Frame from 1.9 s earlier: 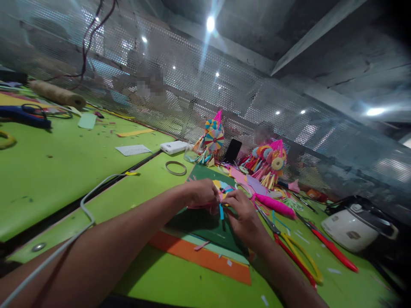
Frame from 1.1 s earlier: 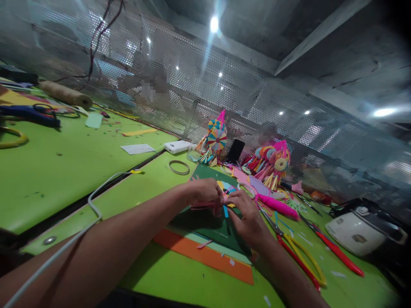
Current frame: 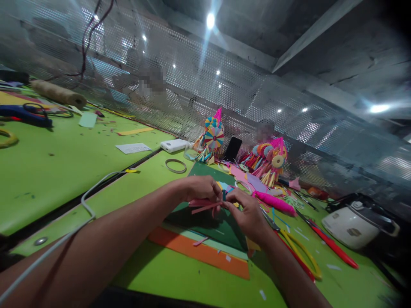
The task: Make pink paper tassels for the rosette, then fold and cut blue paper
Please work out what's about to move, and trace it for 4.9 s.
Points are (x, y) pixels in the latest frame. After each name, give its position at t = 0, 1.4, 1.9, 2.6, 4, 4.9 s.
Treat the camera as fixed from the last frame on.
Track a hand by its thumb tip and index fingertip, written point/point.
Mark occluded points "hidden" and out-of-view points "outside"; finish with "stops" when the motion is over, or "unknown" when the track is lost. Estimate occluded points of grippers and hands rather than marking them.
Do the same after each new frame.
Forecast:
bunch of pink paper strips: (205, 205) (218, 204) (214, 202) (220, 205) (212, 203) (225, 206)
left hand: (218, 205)/(223, 209) (225, 197)/(230, 204) (224, 196)/(225, 191) (224, 195)/(231, 197) (216, 199)/(224, 202) (228, 197)/(233, 200)
right hand: (227, 203)/(227, 207) (231, 201)/(230, 188) (229, 195)/(229, 200) (231, 197)/(224, 201) (228, 200)/(226, 200) (233, 196)/(236, 199)

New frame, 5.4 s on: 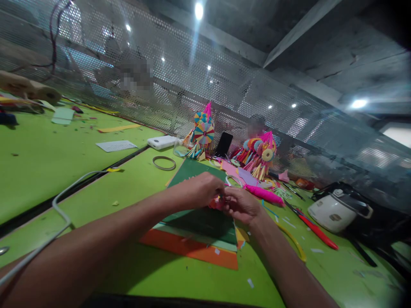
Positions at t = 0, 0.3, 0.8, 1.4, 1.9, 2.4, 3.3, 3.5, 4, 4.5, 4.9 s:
bunch of pink paper strips: (215, 202) (204, 198) (199, 195) (199, 197) (199, 198) (197, 200) (195, 202) (195, 203) (195, 202) (194, 199) (196, 204)
left hand: (217, 194)/(221, 200) (209, 192)/(216, 193) (209, 194)/(213, 192) (211, 197)/(215, 196) (210, 198)/(215, 197) (217, 184)/(215, 196) (212, 202)/(216, 200) (211, 202)/(212, 204) (209, 201)/(211, 204) (210, 199)/(208, 203) (207, 199)/(207, 205)
right hand: (220, 193)/(222, 193) (223, 186)/(223, 190) (219, 198)/(212, 193) (218, 198)/(213, 199) (218, 197)/(218, 202) (217, 200)/(214, 205) (216, 204)/(210, 208) (217, 204)/(210, 209) (215, 203)/(209, 207) (225, 189)/(224, 194) (232, 185)/(230, 190)

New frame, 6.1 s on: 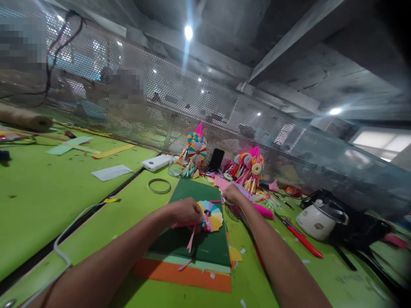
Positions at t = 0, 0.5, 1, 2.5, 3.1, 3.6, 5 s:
thin white tape roll: (219, 198) (211, 195) (209, 201) (208, 206) stops

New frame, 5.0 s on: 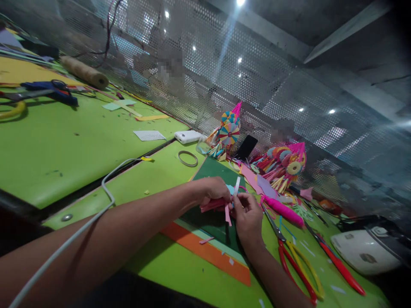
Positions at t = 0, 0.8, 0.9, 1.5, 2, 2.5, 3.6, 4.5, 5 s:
right hand: (234, 195)/(236, 199) (232, 196)/(234, 201) (232, 196)/(234, 201) (234, 195)/(235, 199) (234, 195)/(235, 202) (235, 196)/(237, 202) (234, 200)/(234, 206) (237, 198)/(238, 206) (244, 204)/(241, 203)

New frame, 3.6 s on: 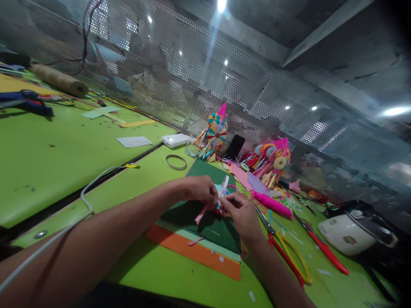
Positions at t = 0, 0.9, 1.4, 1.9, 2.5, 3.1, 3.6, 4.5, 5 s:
thin white tape roll: (225, 187) (228, 185) (226, 185) (217, 185) (219, 185) (225, 188) (222, 191) (228, 193) (223, 189)
scissors with red and yellow handles: (280, 245) (280, 245) (280, 245) (280, 245) (280, 245) (279, 241) (288, 240) (270, 248) (269, 247)
left hand: (217, 207)/(215, 210) (217, 201)/(221, 205) (224, 199)/(220, 201) (222, 200)/(221, 200) (222, 201)/(219, 201) (227, 206)/(221, 207) (224, 208)/(218, 208) (219, 212)/(216, 211) (218, 212)/(216, 212)
right hand: (221, 199)/(221, 205) (223, 197)/(225, 205) (229, 201)/(227, 201) (226, 203)/(220, 205) (225, 204)/(223, 205) (287, 245)/(284, 242) (289, 248)/(278, 231) (267, 267)/(257, 239) (265, 261)/(257, 241)

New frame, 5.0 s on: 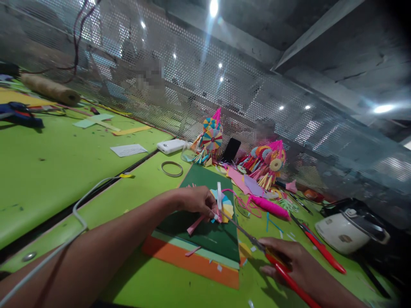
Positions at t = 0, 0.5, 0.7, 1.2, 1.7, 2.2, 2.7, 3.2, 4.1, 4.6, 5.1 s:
bunch of pink paper strips: (199, 221) (204, 208) (205, 213) (202, 211) (200, 211) (199, 211) (200, 211) (200, 211) (201, 213) (203, 217) (203, 219)
thin white tape roll: (220, 196) (199, 181) (200, 185) stops
scissors with red and yellow handles: (267, 253) (263, 228) (264, 229) (270, 237) stops
left hand: (215, 220)/(213, 220) (222, 200)/(216, 201) (224, 206)/(217, 208) (217, 209)/(216, 208) (213, 209)/(214, 208) (214, 211)/(215, 209) (215, 211)/(214, 209) (215, 211)/(214, 210) (213, 211)/(214, 210) (217, 212)/(216, 213) (215, 212)/(214, 215)
right hand: (263, 268)/(255, 247) (265, 230)/(262, 221) (259, 226)/(257, 219) (221, 207)/(218, 211) (221, 211)/(215, 214) (220, 210)/(218, 214) (220, 212)/(216, 213) (219, 212)/(217, 214) (219, 216)/(212, 216) (222, 209)/(220, 214) (221, 213)/(221, 213)

